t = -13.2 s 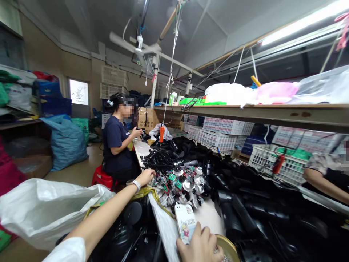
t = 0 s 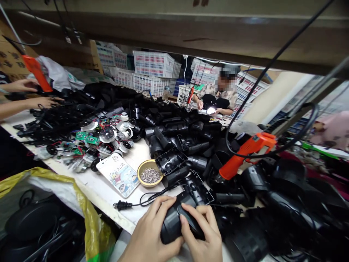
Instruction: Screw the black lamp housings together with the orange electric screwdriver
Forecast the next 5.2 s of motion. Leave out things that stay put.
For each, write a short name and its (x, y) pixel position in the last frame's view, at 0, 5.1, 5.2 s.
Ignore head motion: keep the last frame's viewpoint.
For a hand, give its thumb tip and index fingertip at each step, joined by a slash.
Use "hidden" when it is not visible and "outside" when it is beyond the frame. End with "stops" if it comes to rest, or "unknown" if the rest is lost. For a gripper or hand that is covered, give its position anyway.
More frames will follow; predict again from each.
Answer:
left hand: (173, 235)/(177, 202) (177, 247)/(180, 248) (180, 244)/(182, 235)

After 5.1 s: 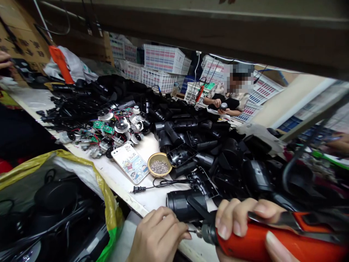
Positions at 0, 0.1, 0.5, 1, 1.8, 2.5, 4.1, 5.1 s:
orange electric screwdriver: hidden hidden (289, 186) (275, 180) (237, 157) (309, 209) (295, 224) (319, 250)
left hand: (185, 229)/(188, 230) (188, 227)/(191, 220) (193, 222)/(191, 194) (191, 224)/(190, 194) (192, 223)/(188, 193) (163, 166)/(163, 165) (183, 223)/(186, 222) (194, 241)/(194, 231)

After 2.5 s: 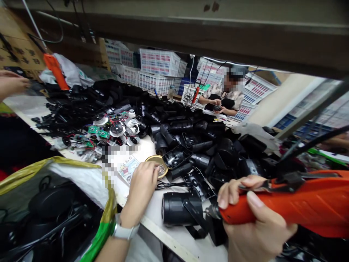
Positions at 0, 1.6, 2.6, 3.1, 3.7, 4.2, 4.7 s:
orange electric screwdriver: (289, 204) (275, 219) (297, 243) (297, 241) (296, 239) (293, 227) (288, 219)
black lamp housing with cord: (182, 209) (182, 209) (182, 209) (183, 190) (185, 212) stops
left hand: (158, 168)/(159, 167) (177, 225)/(180, 224) (188, 243)/(188, 233) (173, 198)/(187, 185) (185, 228)/(191, 195) (185, 229)/(192, 195) (187, 227)/(195, 196)
right hand: (245, 190)/(245, 186) (252, 212)/(244, 198) (276, 229)/(269, 213) unknown

